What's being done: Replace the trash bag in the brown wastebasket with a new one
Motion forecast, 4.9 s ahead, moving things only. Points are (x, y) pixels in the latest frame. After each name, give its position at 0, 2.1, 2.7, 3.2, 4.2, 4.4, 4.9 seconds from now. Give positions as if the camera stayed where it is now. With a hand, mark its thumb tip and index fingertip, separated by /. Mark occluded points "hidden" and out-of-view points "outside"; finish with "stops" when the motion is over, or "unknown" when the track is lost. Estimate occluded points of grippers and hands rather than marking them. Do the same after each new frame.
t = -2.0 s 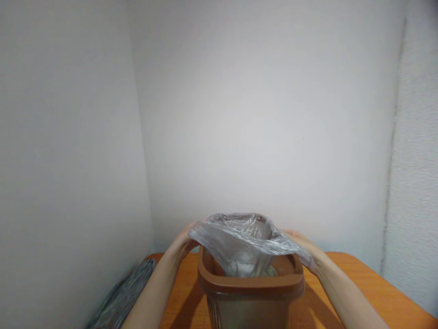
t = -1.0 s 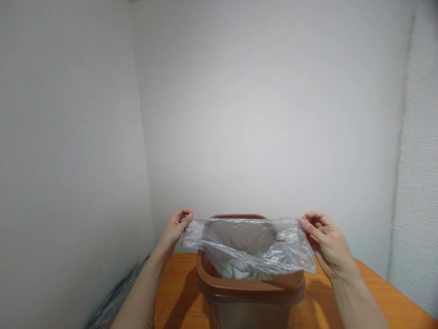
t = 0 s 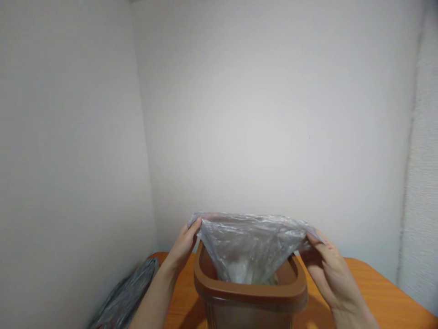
filled translucent trash bag: (249, 249) (248, 253) (248, 255) (245, 254) (244, 250) (241, 255) (244, 266)
left hand: (205, 219)/(212, 218) (249, 215)/(244, 228) (258, 225)/(252, 240) (239, 212)/(241, 222) (232, 184)/(229, 193) (218, 196)/(215, 203) (238, 203)/(236, 210)
right hand: (303, 233)/(293, 225) (247, 200)/(243, 221) (243, 205)/(243, 213) (248, 221)/(245, 222) (251, 220)/(241, 213) (270, 250)/(251, 247) (242, 245)/(240, 236)

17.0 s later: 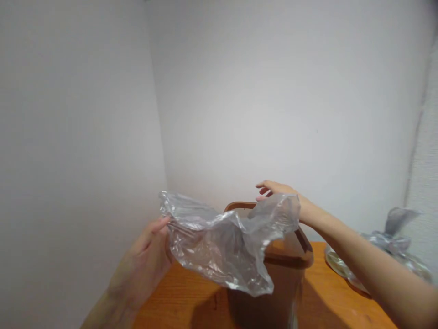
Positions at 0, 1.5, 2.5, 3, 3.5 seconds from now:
empty translucent gray trash bag: (226, 242) hidden (255, 216) (257, 218) (260, 220)

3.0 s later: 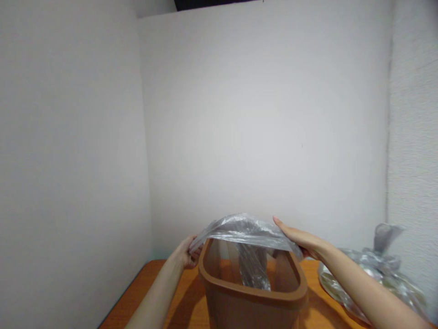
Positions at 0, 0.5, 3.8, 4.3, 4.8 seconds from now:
empty translucent gray trash bag: (246, 241) (249, 244) hidden (247, 265) (253, 280)
brown wastebasket: (252, 296) (252, 296) (252, 296) (252, 296) (257, 318)

